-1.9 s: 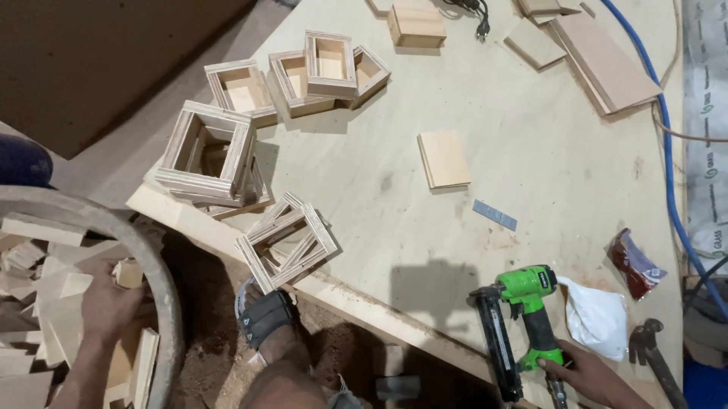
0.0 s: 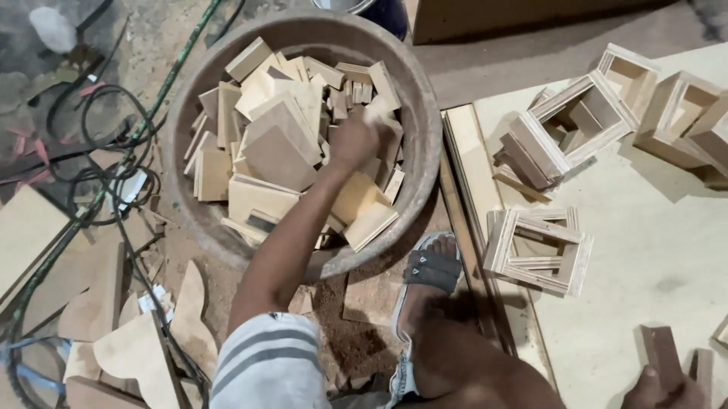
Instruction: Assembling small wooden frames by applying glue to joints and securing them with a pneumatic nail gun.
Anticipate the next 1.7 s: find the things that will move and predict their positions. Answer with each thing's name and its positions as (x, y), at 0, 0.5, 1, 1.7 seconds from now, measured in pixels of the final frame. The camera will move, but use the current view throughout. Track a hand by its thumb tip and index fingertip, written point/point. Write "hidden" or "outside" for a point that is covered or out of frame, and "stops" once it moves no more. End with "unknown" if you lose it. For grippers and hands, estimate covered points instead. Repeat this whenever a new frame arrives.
left hand: (380, 124)/(366, 113) (383, 82)/(333, 68) (370, 93)/(337, 70) (370, 90)/(374, 90)
right hand: (647, 363)/(672, 369) (386, 145)/(349, 111) unknown

